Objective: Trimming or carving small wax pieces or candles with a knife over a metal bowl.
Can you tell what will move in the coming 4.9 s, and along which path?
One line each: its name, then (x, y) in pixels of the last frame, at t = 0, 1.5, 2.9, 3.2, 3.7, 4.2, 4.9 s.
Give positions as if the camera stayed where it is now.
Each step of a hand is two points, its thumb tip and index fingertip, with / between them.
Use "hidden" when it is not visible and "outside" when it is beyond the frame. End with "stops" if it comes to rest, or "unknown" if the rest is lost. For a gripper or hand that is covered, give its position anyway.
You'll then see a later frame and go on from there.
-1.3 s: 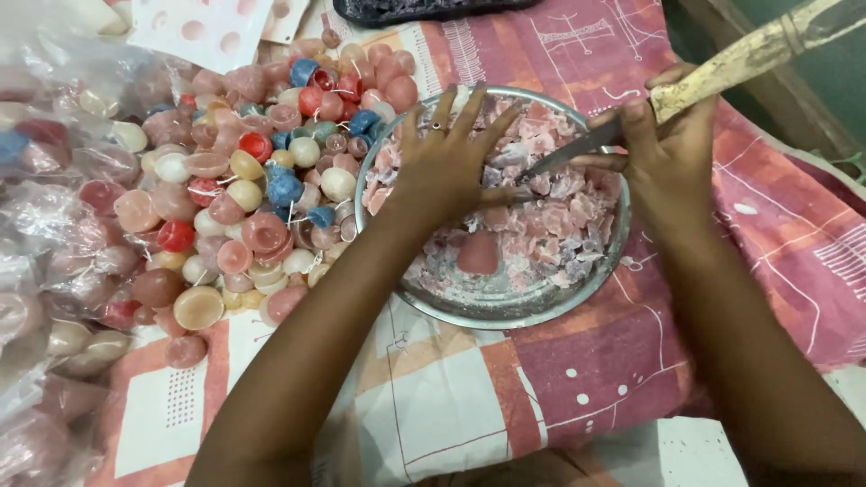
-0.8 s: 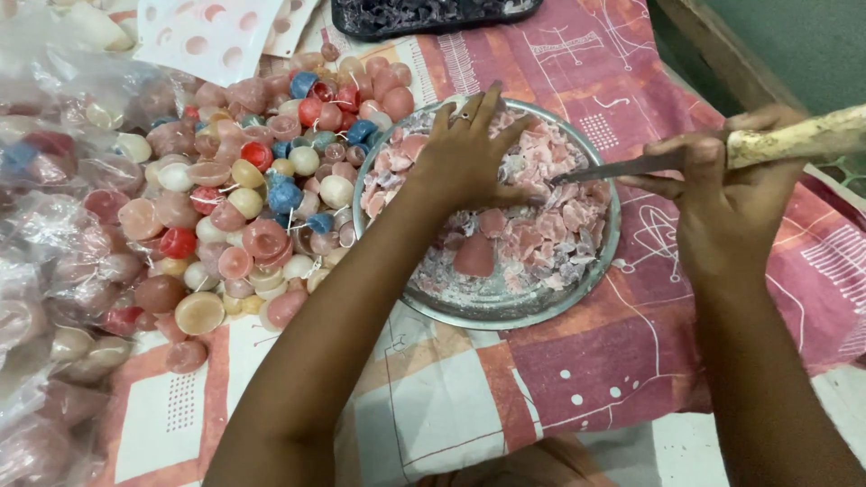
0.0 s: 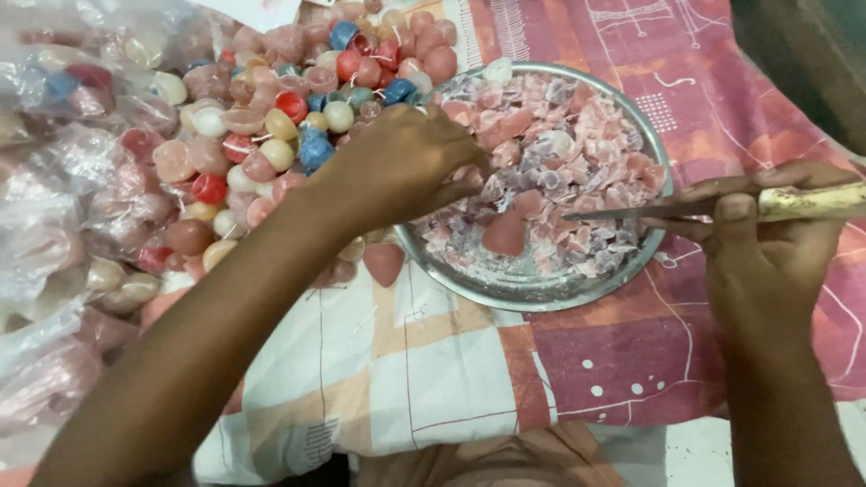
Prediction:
knife with pale wooden handle: (758, 206) (695, 250) (638, 207) (698, 203) (694, 228) (592, 215) (662, 215)
pink cone-shaped wax piece: (503, 234) (506, 243) (496, 260) (501, 248) (494, 247) stops
left hand: (478, 197)/(479, 172) (499, 260)/(516, 221) (531, 241)/(544, 177) (506, 276)/(524, 232) (499, 271)/(509, 232) (501, 273)/(507, 239) (499, 273)/(505, 240)
right hand: (738, 182)/(765, 184) (660, 244)/(683, 215) (723, 219)/(621, 216) (814, 209)/(671, 217) (833, 278)/(662, 247) (692, 238)/(586, 252) (789, 201)/(639, 219)

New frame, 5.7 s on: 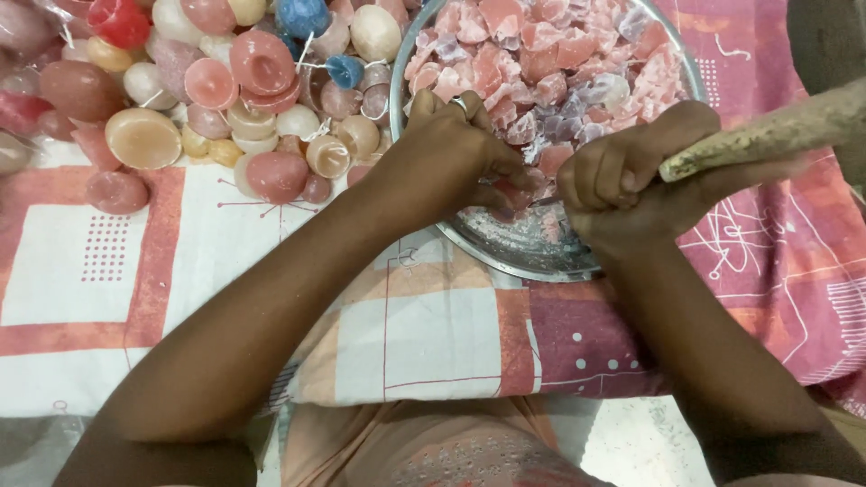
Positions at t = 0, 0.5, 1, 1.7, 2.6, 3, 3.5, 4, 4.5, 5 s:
knife with pale wooden handle: (667, 169) (621, 185) (774, 174) (849, 163) (804, 197) (812, 202) (798, 209) (788, 209) (804, 220) (771, 228)
pink cone-shaped wax piece: (517, 195) (521, 201) (522, 185) (527, 189) (529, 201) (530, 204) (535, 184) (557, 187) (549, 202) (543, 199)
left hand: (512, 222)/(529, 184) (511, 218)/(526, 186) (518, 215)/(534, 174) (518, 211)/(538, 174) (521, 228)/(563, 175) (518, 223)/(541, 180) (535, 207)/(563, 170) (560, 210)/(589, 172) (545, 223)/(562, 188) (538, 219)/(553, 184)
right hand: (809, 191)/(646, 194) (772, 180)/(633, 208) (859, 206)/(734, 198) (864, 175)/(842, 151) (839, 217)/(772, 197) (843, 223)/(798, 195) (835, 225)/(744, 235) (819, 215)/(735, 223) (865, 255)/(767, 231) (839, 279)/(736, 233)

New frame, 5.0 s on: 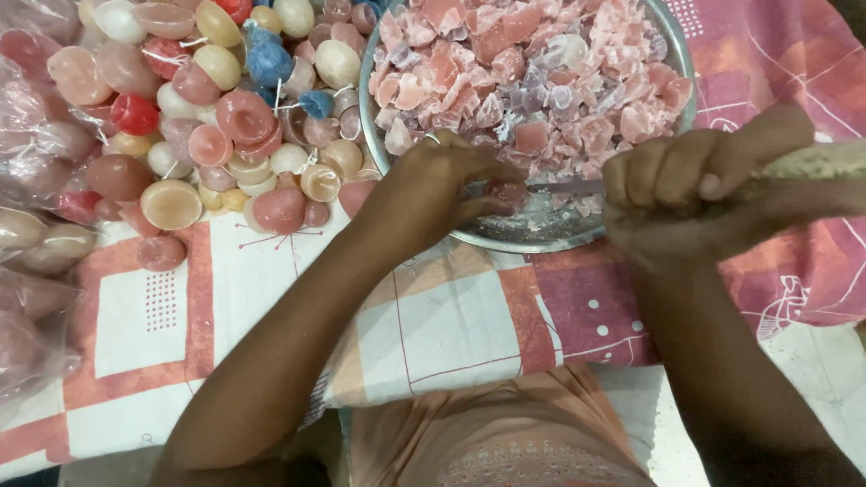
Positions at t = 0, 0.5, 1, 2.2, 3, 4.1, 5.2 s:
knife with pale wooden handle: (758, 173) (684, 116) (639, 99) (685, 147) hidden (676, 136) (701, 207)
left hand: (510, 215)/(517, 178) (502, 215)/(519, 179) (502, 216)/(521, 182) (494, 224)/(515, 179) (643, 38)/(655, 67) (511, 220)/(515, 176) (497, 211)/(512, 169)
right hand: (855, 215)/(719, 188) (805, 107)/(667, 131) (732, 75)/(616, 122) (804, 172)/(663, 154) (574, 149)/(535, 127) (742, 133)/(663, 144) (803, 259)/(691, 201)

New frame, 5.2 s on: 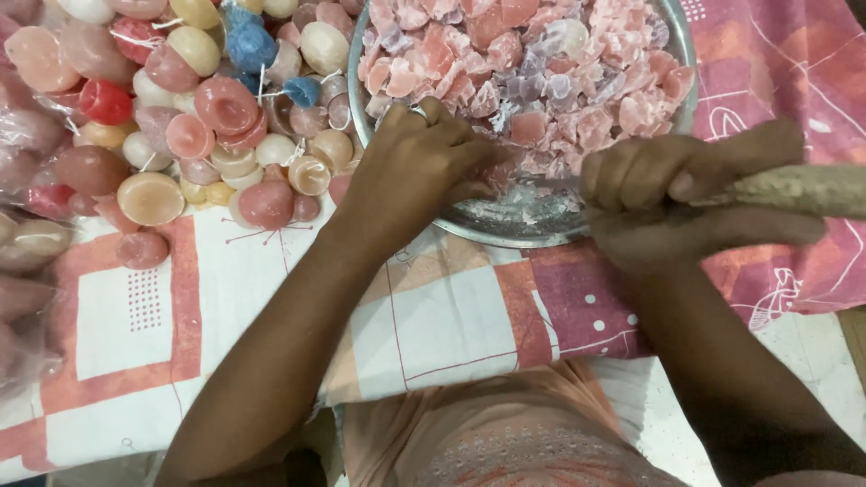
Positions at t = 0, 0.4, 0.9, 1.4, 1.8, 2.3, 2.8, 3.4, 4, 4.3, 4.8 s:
knife with pale wooden handle: (704, 192) (726, 208) (649, 118) (596, 125) (620, 74) (608, 54) (769, 49) (683, 6) (794, 34) (775, 79) (751, 116)
pink cone-shaped wax piece: (498, 173) (494, 172) (490, 176) (488, 178) (488, 177) (491, 175) (493, 188) (478, 158) (466, 177) (471, 168) (455, 178)
left hand: (490, 196)/(506, 152) (496, 197)/(494, 150) (492, 203)/(488, 158) (495, 203)/(488, 159) (496, 202)/(485, 158) (509, 198)/(490, 151) (489, 209)/(493, 158) (481, 185)/(462, 139) (484, 200)/(485, 153) (482, 193)/(486, 143) (457, 200)/(466, 156)
right hand: (809, 246)/(693, 186) (859, 258)/(701, 199) (777, 142)/(631, 129) (683, 127)/(582, 116) (708, 62)/(606, 90) (683, 14)/(592, 76) outside/(744, 72) outside/(675, 3) (853, 53)/(737, 55) (854, 113)/(739, 100) (842, 131)/(699, 155)

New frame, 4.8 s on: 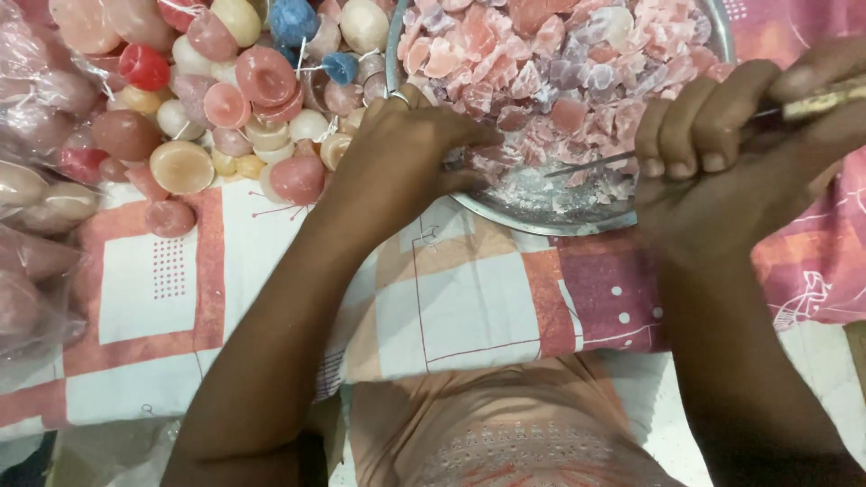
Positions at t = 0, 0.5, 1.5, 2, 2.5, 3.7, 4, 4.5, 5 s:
knife with pale wooden handle: (788, 111) (817, 119) (777, 107) (689, 113) (564, 88) (547, 53) (601, 12) (501, 68) (593, 117)
pink cone-shaped wax piece: (482, 162) (501, 172) (480, 165) (491, 171) (489, 178) (484, 168) (486, 168) stops
left hand: (482, 185)/(494, 140) (501, 187)/(510, 153) (474, 188)/(489, 149) (482, 194)/(490, 147) (482, 195)/(480, 164) (488, 192)/(477, 160) (483, 192)/(480, 157) (488, 190)/(489, 154) (487, 186)/(483, 156)
right hand: outside/(731, 149) outside/(754, 153) (846, 140)/(714, 173) (804, 133)/(660, 145) (611, 85)/(547, 97) (598, 43)/(539, 73) (662, 8)/(588, 64) (547, 37)/(490, 79) (690, 86)/(580, 136)

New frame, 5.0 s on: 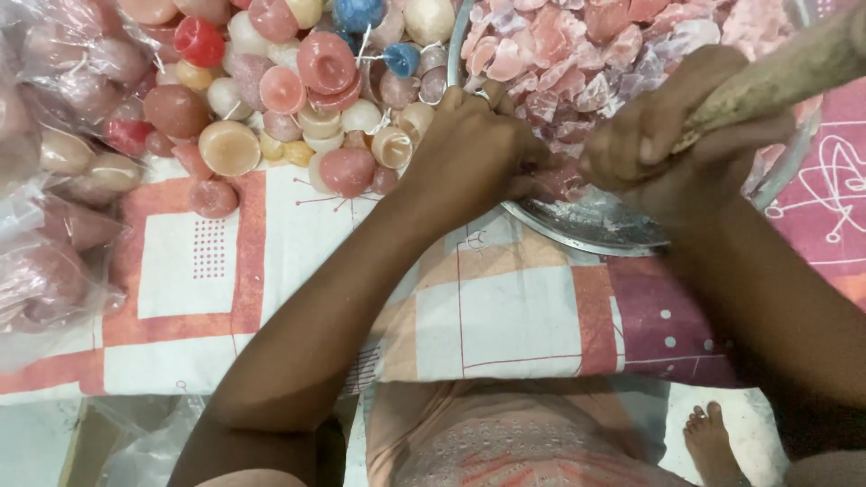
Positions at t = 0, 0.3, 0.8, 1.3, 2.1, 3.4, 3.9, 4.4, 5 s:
knife with pale wooden handle: (683, 138) (656, 122) outside (823, 7) outside outside outside (842, 112) (682, 108)
pink cone-shaped wax piece: (556, 180) (554, 175) (556, 171) (563, 149) (558, 173) (555, 179) stops
left hand: (549, 196)/(549, 165) (545, 194)/(549, 161) (550, 200)/(556, 153) (554, 176)/(565, 131) (555, 195)/(562, 171) (553, 198)/(564, 171) (559, 191)/(571, 158) (561, 193)/(571, 161) (549, 193)/(561, 168)
right hand: (801, 116)/(664, 155) (748, 111)/(634, 138) outside/(805, 85) outside/(807, 2) outside/(853, 44) outside outside outside (715, 76)/(679, 64)

